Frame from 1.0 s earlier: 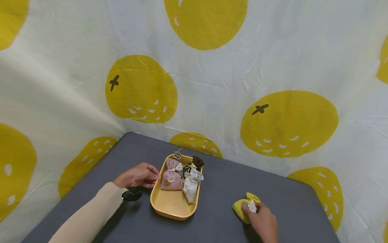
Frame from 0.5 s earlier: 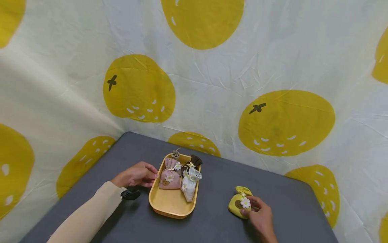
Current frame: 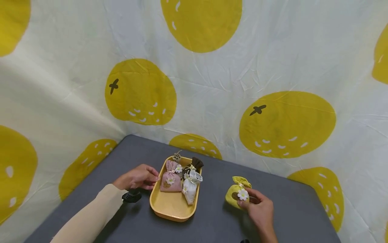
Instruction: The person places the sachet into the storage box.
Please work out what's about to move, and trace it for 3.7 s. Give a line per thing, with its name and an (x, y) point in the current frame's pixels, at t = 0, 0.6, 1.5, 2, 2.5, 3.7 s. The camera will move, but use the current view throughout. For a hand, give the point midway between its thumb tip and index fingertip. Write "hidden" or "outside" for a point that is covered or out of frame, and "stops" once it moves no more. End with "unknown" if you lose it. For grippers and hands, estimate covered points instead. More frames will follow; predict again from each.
yellow sachet with white flower: (237, 193) (223, 184) (197, 181) (185, 180) (175, 179) (165, 194)
right hand: (245, 196) (232, 187) (205, 183) (193, 183) (183, 181) (172, 199)

